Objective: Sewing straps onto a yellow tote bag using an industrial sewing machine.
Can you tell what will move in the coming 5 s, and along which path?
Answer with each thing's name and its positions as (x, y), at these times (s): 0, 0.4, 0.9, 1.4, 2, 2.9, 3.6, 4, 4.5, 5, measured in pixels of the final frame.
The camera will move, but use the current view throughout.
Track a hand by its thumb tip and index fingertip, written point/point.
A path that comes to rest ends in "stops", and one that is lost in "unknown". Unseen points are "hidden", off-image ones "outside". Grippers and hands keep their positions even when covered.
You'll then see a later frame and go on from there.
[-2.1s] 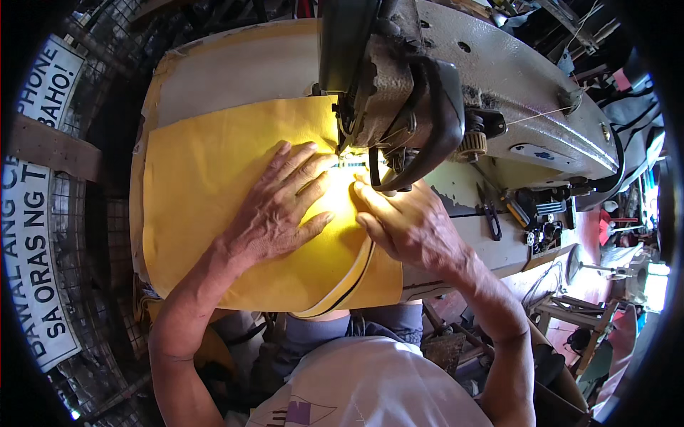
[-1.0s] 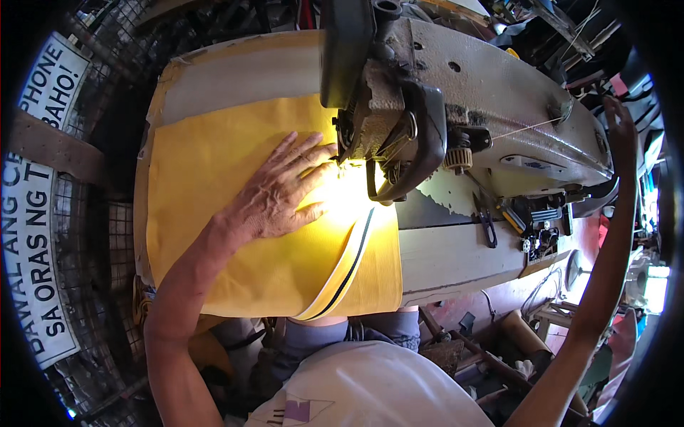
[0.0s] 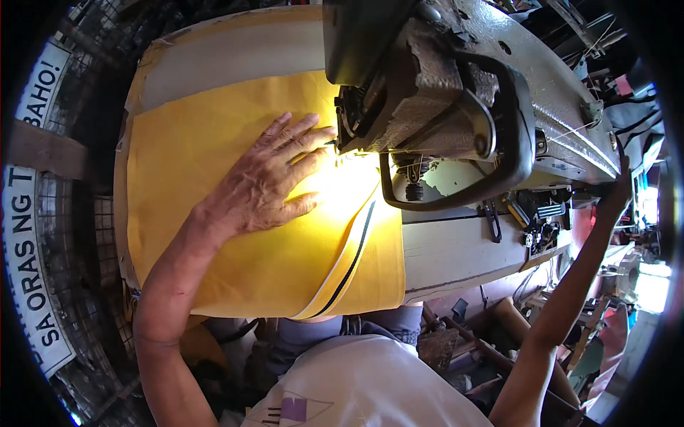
yellow tote bag fabric panel: (259, 200) (260, 201) (267, 201) (346, 240) (369, 232) (374, 216) (368, 214) (382, 215) (369, 217) (389, 204)
yellow strap with black stripe: (348, 256) (348, 256) (348, 256) (448, 249) (466, 188) (472, 218) (472, 218) (472, 218) (468, 222) (290, 120)
black sewing machine handwheel: (620, 165) (618, 174) (622, 179) (622, 179) (622, 179) (622, 179) (613, 155) (622, 172) stops
right hand: (621, 166)/(622, 151) (596, 197)/(606, 189) (355, 318)/(350, 289) (436, 288)/(462, 252) (478, 211)/(513, 178) (580, 219)/(598, 196) (606, 126)/(603, 115) (603, 193)/(607, 188) (454, 269)/(478, 262) (454, 137)/(449, 109)

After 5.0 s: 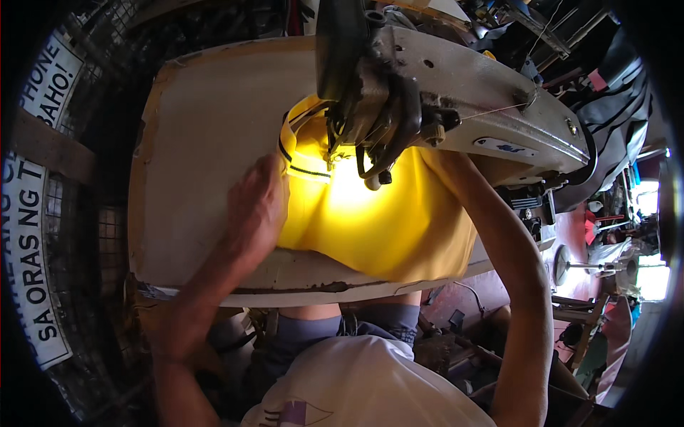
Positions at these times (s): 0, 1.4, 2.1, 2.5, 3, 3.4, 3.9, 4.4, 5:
yellow tote bag fabric panel: (374, 208) (346, 182) (387, 181) (360, 176) (347, 181) (347, 176) (361, 189) (357, 182) (359, 181)
yellow strap with black stripe: (289, 137) (264, 129) (271, 132) (274, 126) (275, 124) (278, 118) (278, 114) (273, 114) (279, 110)
left hand: (285, 177)/(278, 164) (311, 209)/(314, 171) (313, 213)/(322, 190) (313, 208)/(323, 184) (315, 213)/(327, 182) (317, 212)/(325, 175) (316, 209)/(323, 170) (317, 207)/(320, 158) (320, 201)/(325, 159)
right hand: (431, 148)/(425, 124) (352, 208)/(341, 191) (351, 211)/(343, 194) (354, 209)/(347, 192) (354, 212)/(343, 193) (365, 217)/(363, 200) (593, 105)/(592, 96) (582, 113)/(576, 100) (584, 202)/(587, 196)

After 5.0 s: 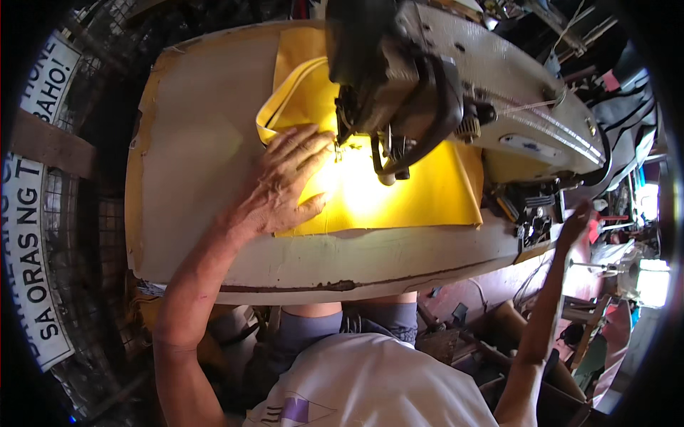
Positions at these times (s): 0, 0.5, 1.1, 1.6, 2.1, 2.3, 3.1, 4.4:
yellow tote bag fabric panel: (363, 171) (354, 170) (362, 153) (257, 135) (268, 129) (261, 134) (258, 147) (258, 164)
yellow strap with black stripe: (278, 96) (269, 99) (282, 139) (201, 203) (198, 200) (202, 193) (206, 199) (210, 197)
dark thread snips: hidden hidden hidden (472, 189) (472, 189) (470, 189) (384, 162) (374, 155)
left hand: (322, 192)/(327, 147) (322, 193)/(323, 143) (307, 110)/(316, 92) (285, 219)/(257, 195) (311, 192)/(311, 148) (310, 192)/(315, 148) (308, 200)/(307, 165) (308, 203)/(313, 164)
right hand: (587, 196)/(590, 189) (601, 134)/(598, 116) (483, 208)/(495, 186) (405, 171)/(403, 148) (447, 210)/(453, 199) (470, 197)/(476, 183) (376, 182)/(382, 176) (369, 176)/(371, 171)

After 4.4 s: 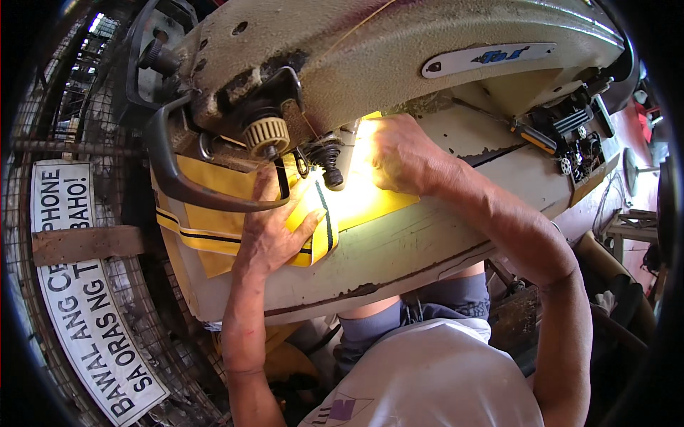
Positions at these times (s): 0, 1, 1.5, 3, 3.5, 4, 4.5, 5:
yellow tote bag fabric panel: (256, 197) (252, 183) (246, 180) (250, 150) (247, 153) (255, 146) (244, 151) (269, 234)
yellow strap with black stripe: (224, 242) (226, 242) (224, 242) (230, 238) (233, 244) (236, 236) (262, 229) (368, 263)
dark thread snips: (369, 139) (364, 150) hidden (504, 155) stops
left hand: (319, 213)/(308, 176) (318, 209)/(320, 176) (324, 211)/(308, 180) (332, 196)/(307, 142) (327, 194)/(307, 149) (331, 189)/(315, 145) (268, 168)/(247, 137) (335, 261)/(298, 242)
right hand: (370, 163)/(371, 157) (376, 178)/(379, 174) (374, 180)/(378, 177) unknown

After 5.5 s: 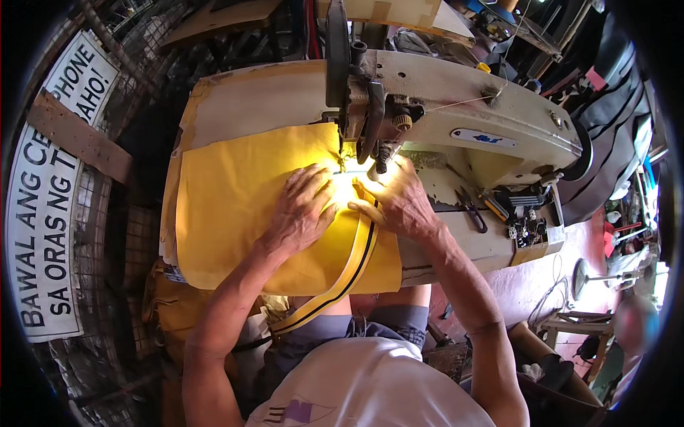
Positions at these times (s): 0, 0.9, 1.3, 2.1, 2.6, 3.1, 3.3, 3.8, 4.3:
yellow tote bag fabric panel: (280, 208) (280, 206) (280, 206) (286, 192) (282, 194) (282, 195) (285, 195) (285, 195) hidden
yellow strap with black stripe: (358, 254) (350, 233) stops
right hand: (354, 206)/(362, 184) (479, 213)/(483, 198) (476, 220)/(477, 206) (510, 216)/(526, 200) (510, 216)/(527, 200) (510, 216)/(527, 200) (510, 216)/(525, 200) (510, 220)/(518, 203) (510, 216)/(526, 199)

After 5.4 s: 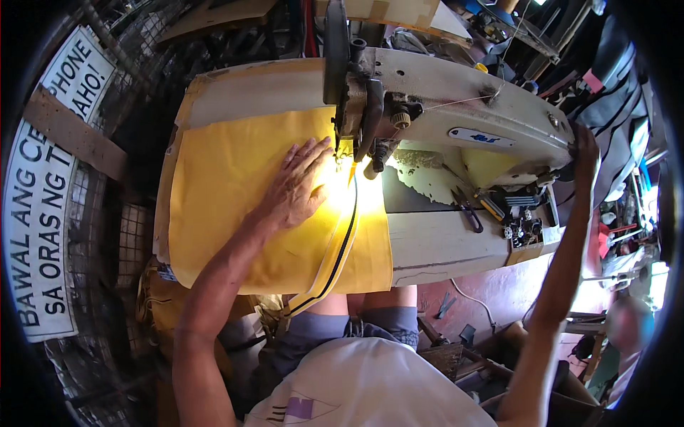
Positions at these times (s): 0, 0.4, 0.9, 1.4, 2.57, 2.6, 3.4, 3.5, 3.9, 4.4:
yellow tote bag fabric panel: (276, 201) (279, 189) (284, 163) (285, 167) (279, 175) stops
yellow strap with black stripe: (342, 240) (342, 240) (342, 240) (356, 237) (443, 215) (453, 216) (422, 221) (447, 219) (444, 222) (442, 221)
black sewing machine handwheel: (575, 149) (580, 151) (589, 151) (582, 160) stops
left hand: (337, 183)/(341, 154) (328, 154)/(333, 134) (336, 129)/(334, 119) (336, 130)/(334, 122) (411, 256)/(398, 214) (422, 265)/(409, 222) (317, 228)/(326, 218) (328, 239)/(340, 228) (323, 246)/(333, 239) (326, 243)/(337, 235)
right hand: (591, 143)/(593, 132) (580, 139)/(581, 123) (586, 166)/(592, 164) (391, 218)/(380, 201) (433, 155)/(428, 138) (437, 158)/(431, 141) (425, 220)/(433, 190) (401, 243)/(396, 217) (372, 265)/(366, 241) (356, 274)/(355, 253)

